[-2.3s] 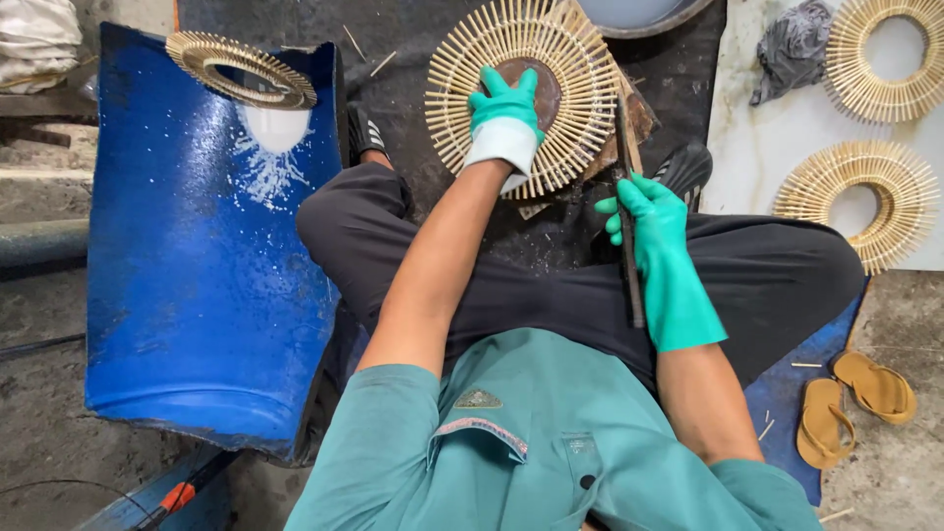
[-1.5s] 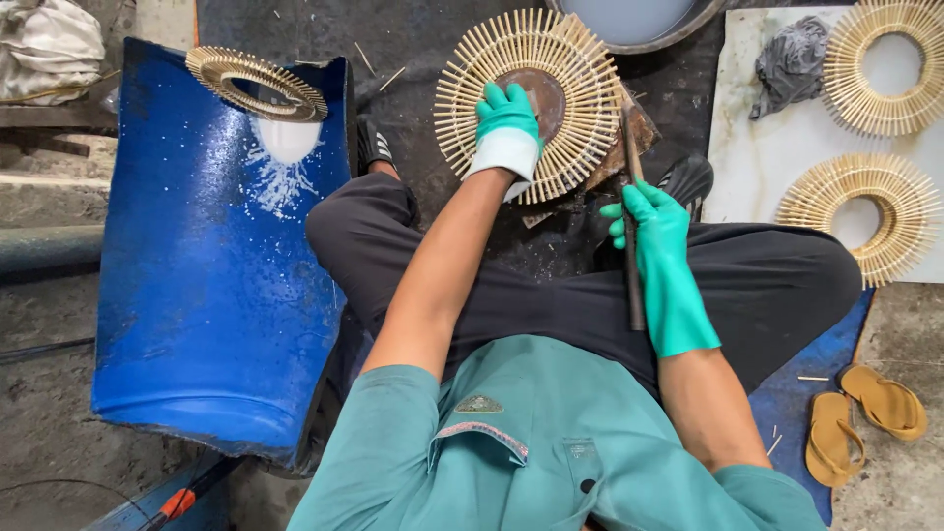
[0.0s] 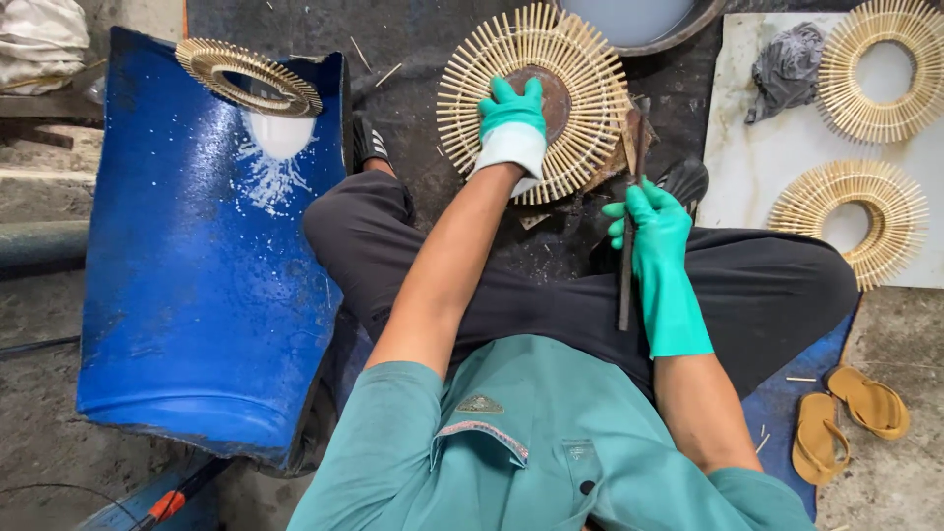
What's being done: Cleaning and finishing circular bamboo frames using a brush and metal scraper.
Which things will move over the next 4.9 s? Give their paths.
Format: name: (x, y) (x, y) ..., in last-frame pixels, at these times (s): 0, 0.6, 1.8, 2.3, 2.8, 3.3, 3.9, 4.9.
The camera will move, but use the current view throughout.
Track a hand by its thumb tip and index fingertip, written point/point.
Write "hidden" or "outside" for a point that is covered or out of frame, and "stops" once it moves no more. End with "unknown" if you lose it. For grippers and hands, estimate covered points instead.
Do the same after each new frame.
long dark metal scraper: (631, 221) (636, 225) (617, 242) (626, 224) (631, 225) stops
right hand: (628, 191)/(624, 183) (636, 189)/(634, 180) (619, 209)/(613, 205) (624, 200)/(624, 190) (631, 196)/(631, 185) stops

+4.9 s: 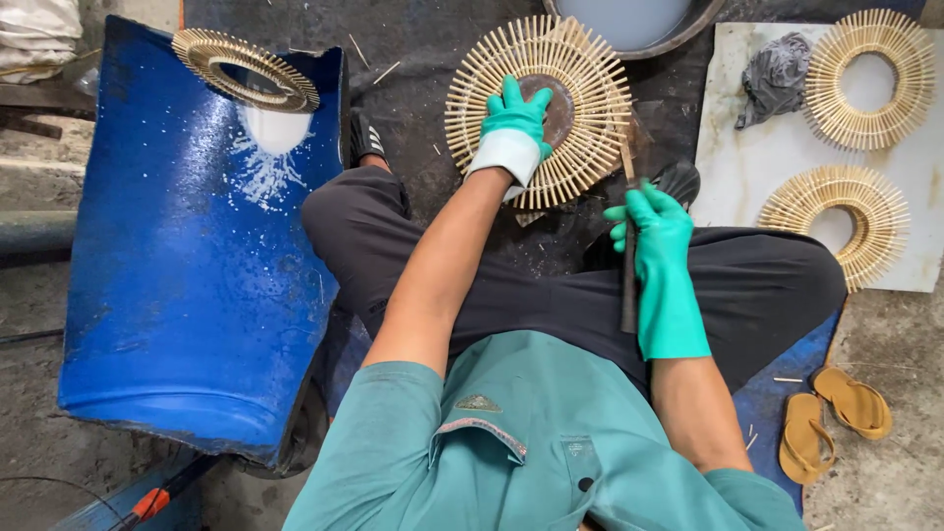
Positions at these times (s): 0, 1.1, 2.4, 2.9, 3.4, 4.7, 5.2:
circular bamboo spoke frame: (538, 111) (553, 118) (553, 121) (580, 86) (859, 16) hidden hidden
circular bamboo spoke frame: (245, 71) (245, 71) (245, 71) (245, 71) (245, 71) (264, 67) (187, 128)
long dark metal scraper: (631, 227) (632, 232) (705, 178) (682, 63) hidden (760, 133) (725, 159)
round rusty metal turntable: (541, 109) (541, 118) (567, 174) stops
left hand: (541, 153)/(548, 91) (541, 159)/(512, 93) (471, 150)/(456, 138) (475, 159)/(480, 137) (609, 70)/(617, 66) (321, 99)/(278, 109) (235, 143)/(212, 150)
right hand: (632, 195)/(631, 183) (632, 200)/(628, 190) (704, 153)/(709, 132) (632, 68)/(653, 39) outside (764, 79)/(751, 71) unknown

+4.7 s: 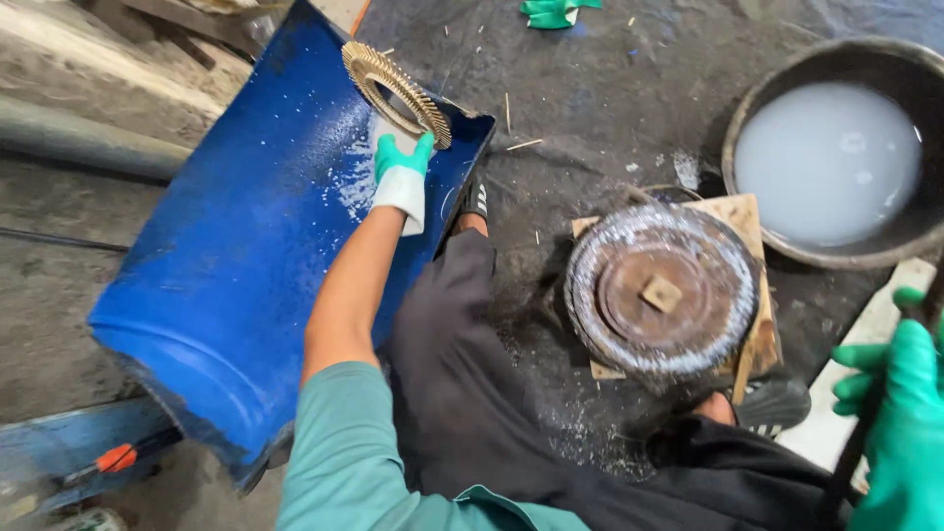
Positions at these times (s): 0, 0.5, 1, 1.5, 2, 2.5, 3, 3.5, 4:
circular bamboo spoke frame: (397, 94) (316, 121) (383, 157) (643, 307) (648, 273) (658, 276) (661, 280) (688, 322) (672, 285)
long dark metal scraper: (882, 386) (824, 393) (773, 398) (727, 403) outside outside outside (643, 528) outside
left hand: (434, 137)/(394, 132) (350, 146)/(329, 146) (333, 207)/(328, 190) (514, 279)/(520, 256) (554, 287)/(554, 258) (555, 286)/(553, 255) (555, 289)/(557, 260) (577, 330)/(578, 294) (566, 292)/(561, 260)

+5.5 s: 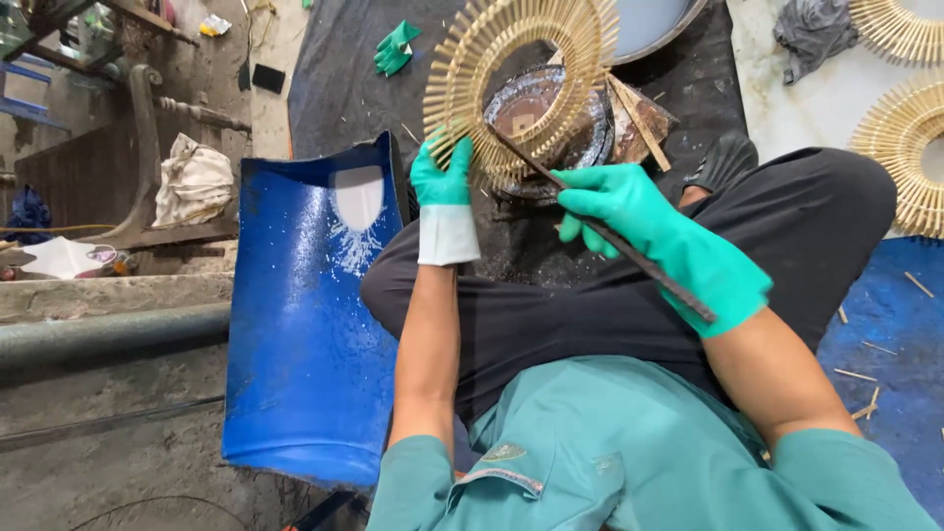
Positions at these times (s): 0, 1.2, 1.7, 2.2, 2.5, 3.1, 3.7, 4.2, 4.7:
long dark metal scraper: (597, 223) (601, 233) (611, 229) (598, 227) (608, 228) (600, 202) (590, 216) (607, 226) (590, 215)
left hand: (467, 143)/(453, 127) (473, 145)/(454, 127) (468, 147)/(450, 131) (473, 145)/(456, 126) (476, 148)/(462, 129) (470, 149)/(456, 132) (484, 150)/(467, 129) (475, 148)/(459, 131) (488, 151)/(468, 128)
right hand: (571, 182)/(558, 172) (564, 200)/(550, 183) (572, 172)/(560, 154) (569, 183)/(560, 167) (569, 183)/(558, 167) (578, 178)/(565, 159) (565, 180)/(550, 167) (580, 179)/(567, 164) (566, 180)/(550, 166)

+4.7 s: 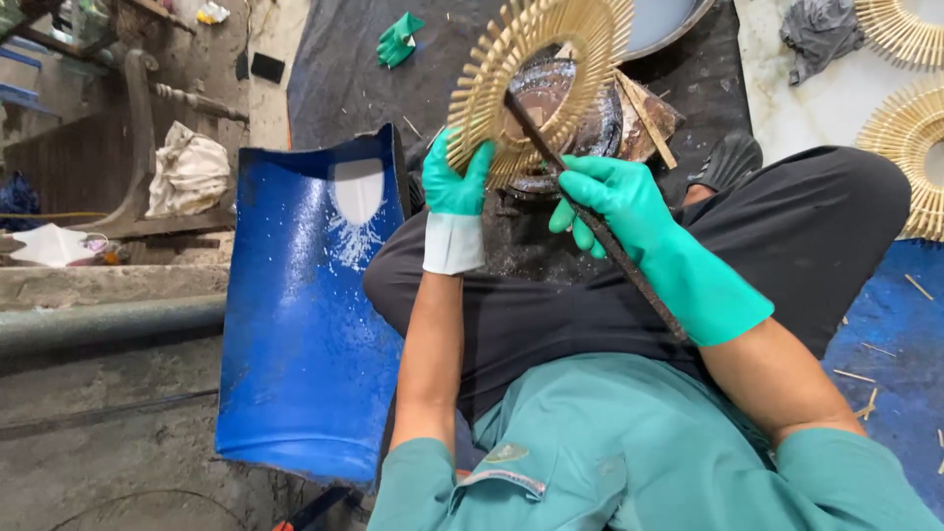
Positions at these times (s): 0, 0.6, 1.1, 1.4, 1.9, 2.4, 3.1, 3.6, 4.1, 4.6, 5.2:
circular bamboo spoke frame: (540, 77) (520, 82) (511, 76) (516, 84) (509, 76) (536, 74) (522, 84) (510, 73) (531, 73) (528, 82) (542, 78)
long dark metal scraper: (593, 215) (596, 215) (619, 240) (608, 237) (606, 229) (600, 216) (604, 233) (612, 208) (602, 215) (607, 237) (600, 228)
left hand: (489, 148)/(469, 123) (477, 142)/(458, 123) (471, 148)/(451, 130) (473, 146)/(454, 126) (467, 145)/(449, 128) (482, 146)/(460, 119) (471, 151)/(453, 133) (468, 147)/(450, 130) (475, 144)/(456, 122) (467, 148)/(449, 131) (484, 153)/(461, 126)
right hand: (569, 179)/(553, 164) (574, 179)/(564, 163) (586, 172)/(577, 161) (577, 180)/(567, 162) (583, 173)/(572, 158) (573, 182)/(558, 168) (577, 181)/(567, 163) (581, 167)/(569, 150) (573, 192)/(558, 174) (578, 179)/(567, 164) (568, 199)/(555, 181)

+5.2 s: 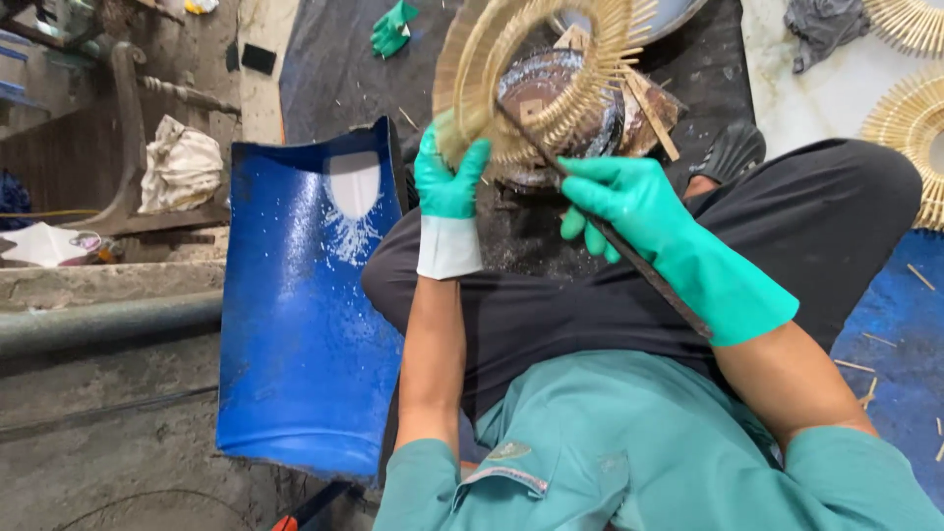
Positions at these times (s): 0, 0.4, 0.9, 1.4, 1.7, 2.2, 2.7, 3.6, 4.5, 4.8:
circular bamboo spoke frame: (541, 66) (521, 69) (525, 75) (529, 92) (519, 89) (535, 91) (524, 96) (533, 160) (524, 148) (525, 150)
long dark metal scraper: (602, 220) (607, 225) (618, 237) (611, 225) (611, 234) (605, 216) (619, 215) (614, 134) (709, 88) (682, 195)
round rusty metal turntable: (544, 117) (544, 117) (544, 117) (544, 117) (544, 117) (544, 117) (544, 117) (544, 117) (473, 93) (480, 91)
left hand: (483, 144)/(459, 117) (471, 146)/(451, 130) (467, 145)/(450, 126) (476, 154)/(456, 136) (465, 149)/(442, 133) (486, 158)/(461, 133) (469, 157)/(452, 141) (493, 207)/(475, 193) (539, 193)/(510, 135) (547, 183)/(505, 133)
right hand: (570, 191)/(556, 173) (585, 166)/(574, 154) (578, 177)/(567, 158) (569, 177)/(557, 165) (568, 200)/(554, 189) (576, 180)/(561, 172) (591, 188)/(577, 176) (587, 148)/(595, 143) (710, 54)/(698, 59) (643, 135)/(655, 112)

